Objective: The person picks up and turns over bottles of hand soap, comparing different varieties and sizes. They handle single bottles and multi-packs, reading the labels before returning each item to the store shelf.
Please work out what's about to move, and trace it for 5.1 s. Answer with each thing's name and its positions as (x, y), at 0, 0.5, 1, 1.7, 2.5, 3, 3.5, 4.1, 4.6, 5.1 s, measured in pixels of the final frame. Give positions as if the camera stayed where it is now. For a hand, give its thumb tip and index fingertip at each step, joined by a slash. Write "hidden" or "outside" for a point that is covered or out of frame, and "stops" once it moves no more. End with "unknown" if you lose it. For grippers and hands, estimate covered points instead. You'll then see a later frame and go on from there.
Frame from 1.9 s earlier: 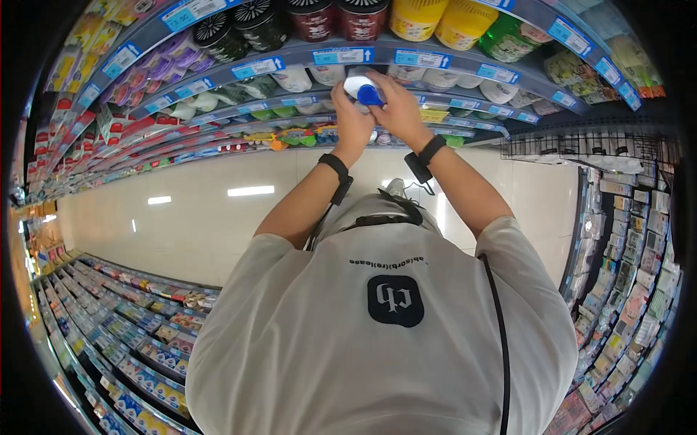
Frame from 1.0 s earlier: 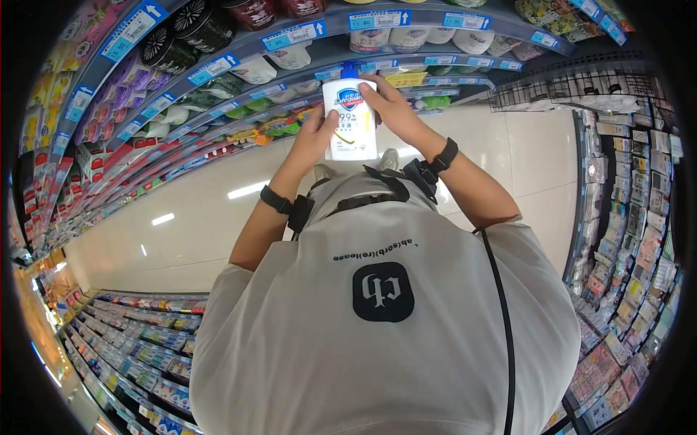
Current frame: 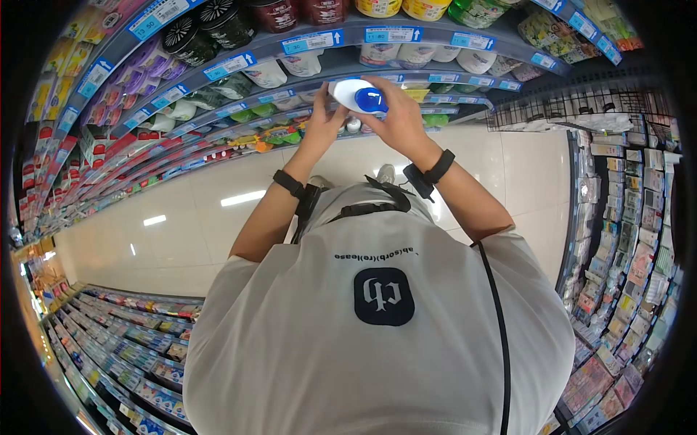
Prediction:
white soap bottle with dark blue pump and yellow label: (354, 97) (346, 73) (339, 57) (334, 61) (342, 57) stops
twin pack of white soap bottles with dark blue pumps: (397, 54) (397, 54) (397, 54) (397, 54) (397, 54) (401, 55) (410, 70) (439, 109) (403, 135) (384, 126)
left hand: (344, 103)/(330, 85) (326, 70)/(349, 67) (322, 58)/(341, 58) (344, 73)/(321, 49) (387, 77)/(373, 58) (403, 67)/(374, 45) (404, 80)/(373, 53) (421, 108)/(394, 69) (378, 97)/(376, 101) (385, 116)/(367, 90)
right hand: (356, 114)/(368, 80) (350, 87)/(360, 59) (339, 67)/(355, 55) (350, 61)/(348, 57) (438, 56)/(459, 40) (419, 57)/(429, 46) (438, 81)/(436, 56) (479, 112)/(483, 70) (435, 104)/(426, 104) (415, 109)/(426, 100)

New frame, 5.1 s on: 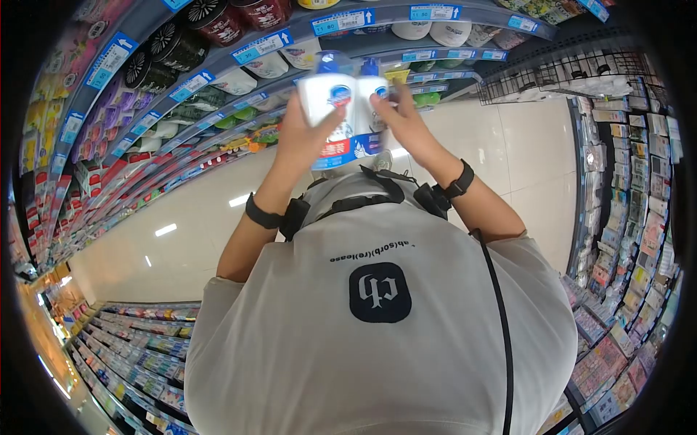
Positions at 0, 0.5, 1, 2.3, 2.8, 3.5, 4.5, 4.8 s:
twin pack of white soap bottles with dark blue pumps: (347, 119) (361, 106) (350, 127) (354, 124) (353, 120) (353, 127) (354, 116) (363, 100)
left hand: (341, 110)/(322, 86) (360, 131)/(351, 86) (325, 120)/(332, 112) (321, 108)/(322, 102) (308, 98)/(316, 94) (305, 106)/(327, 110) (340, 135)/(326, 95) (341, 104)/(329, 70)
right hand: (371, 97)/(392, 84) (398, 92)/(379, 86) (387, 94)/(374, 99) (388, 88)/(370, 96) (380, 89)/(363, 96) (384, 101)/(369, 108) (376, 138)/(382, 96) (391, 118)/(394, 83)

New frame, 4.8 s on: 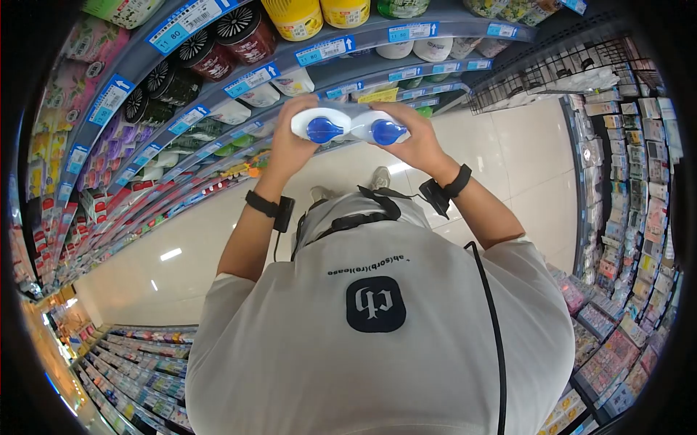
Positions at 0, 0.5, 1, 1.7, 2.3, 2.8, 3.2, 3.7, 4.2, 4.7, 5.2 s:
twin pack of white soap bottles with dark blue pumps: (350, 125) (363, 85) (349, 72) (349, 66) stops
white soap bottle with light blue pump: (394, 50) (394, 50) (394, 50) (394, 50) (394, 50) (394, 50) (394, 50) (394, 50) (394, 50) (397, 50) (407, 58)
left hand: (329, 131)/(315, 99) (341, 86)/(357, 77) (330, 77)/(343, 66) (333, 59)/(318, 59) (361, 103)/(356, 96) (367, 101)/(353, 89) (369, 85)/(329, 65) (420, 88)/(397, 66) (426, 73)/(407, 50) (412, 51)/(400, 35) (425, 73)/(406, 45)
right hand: (377, 141)/(376, 107) (391, 104)/(394, 74) (379, 79)/(380, 53) (364, 62)/(369, 44) (399, 105)/(400, 87) (392, 78)/(396, 56) (379, 84)/(390, 52) (432, 83)/(433, 57) (437, 50)/(436, 34) (404, 45)/(400, 36) (415, 52)/(422, 53)

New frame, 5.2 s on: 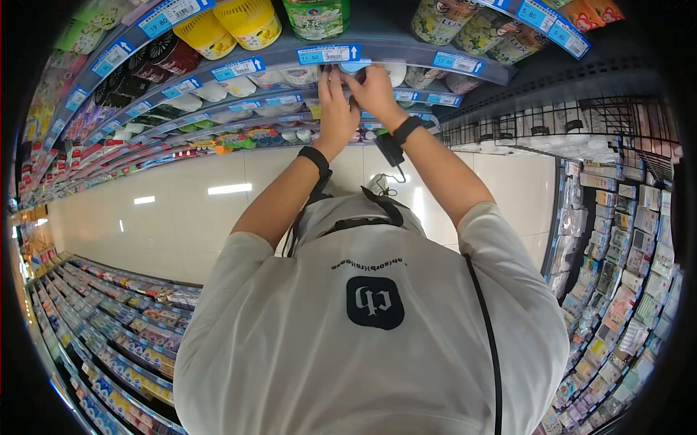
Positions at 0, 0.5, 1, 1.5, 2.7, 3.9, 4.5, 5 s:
white soap bottle with light blue pump: (348, 78) (342, 76) (345, 85) (341, 148) (358, 148) (327, 147) (320, 158) (321, 157)
white soap bottle with light blue pump: (395, 74) (395, 74) (395, 74) (395, 74) (395, 74) (395, 74) (374, 73) (375, 74)
left hand: (355, 98)/(334, 67) (349, 82)/(338, 59) (358, 93)/(336, 60) (350, 161)/(332, 131) (336, 144)/(330, 121) (326, 139)/(328, 133) (328, 166)/(317, 135) (327, 164)/(319, 135)
right hand: (343, 75)/(356, 76) (346, 60)/(350, 56) (352, 60)/(353, 57) (342, 115)/(349, 123) (364, 145)/(350, 138) (384, 84)/(402, 61) (371, 65)/(382, 54) (374, 63)/(379, 56)

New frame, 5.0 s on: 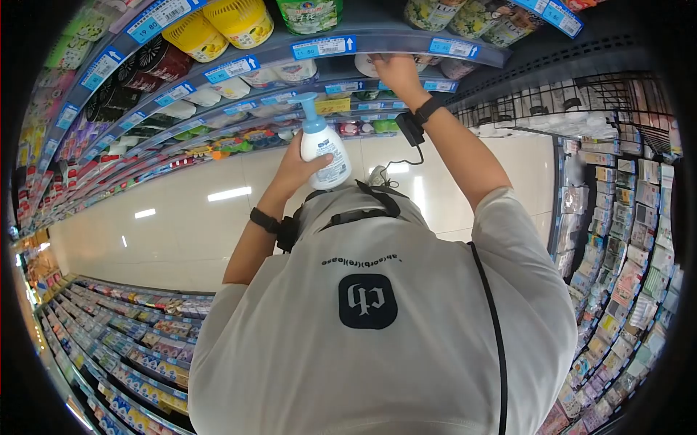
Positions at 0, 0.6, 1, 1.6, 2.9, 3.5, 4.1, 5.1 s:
white soap bottle with light blue pump: (323, 152) (325, 153) (323, 157) (320, 156) (328, 150) (332, 138) (337, 141) (328, 145)
white soap bottle with light blue pump: (369, 65) (368, 66) (364, 67) (370, 122) (380, 153) (381, 136) (388, 142) (378, 152)
left hand: (331, 158)/(319, 130) (329, 151)/(319, 130) (326, 155)/(318, 135) (321, 154)/(316, 135) (325, 135)/(324, 130) (340, 158)/(336, 118) (337, 130)/(335, 112) (306, 118)/(337, 123)
right hand: (369, 54)/(373, 47) (371, 52)/(373, 43) (374, 44)/(372, 37) (362, 87)/(371, 93) (369, 120)/(369, 123) (372, 141)/(381, 117) (383, 115)/(391, 109) (372, 113)/(368, 122)

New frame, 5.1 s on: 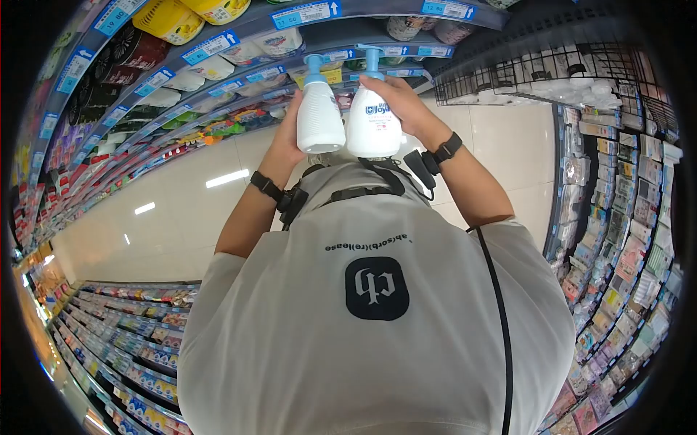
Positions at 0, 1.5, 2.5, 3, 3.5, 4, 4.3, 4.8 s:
white soap bottle with light blue pump: (319, 116) (321, 122) (324, 121) (326, 112) (332, 76) (349, 49) (342, 36) (358, 37)
white soap bottle with light blue pump: (372, 120) (380, 108) (387, 105) (386, 108) (392, 97) (415, 98) stops
left hand: (293, 90)/(327, 93) (314, 118)/(319, 89) (323, 108)/(328, 83) (330, 111)/(324, 81) (343, 92)/(334, 56) (354, 66)/(363, 32) (343, 49)/(340, 27) (350, 50)/(364, 27)
right hand: (363, 79)/(360, 89) (384, 90)/(385, 70) (388, 86)/(387, 67) (376, 89)/(382, 72) (382, 90)/(391, 66) (407, 91)/(418, 70) stops

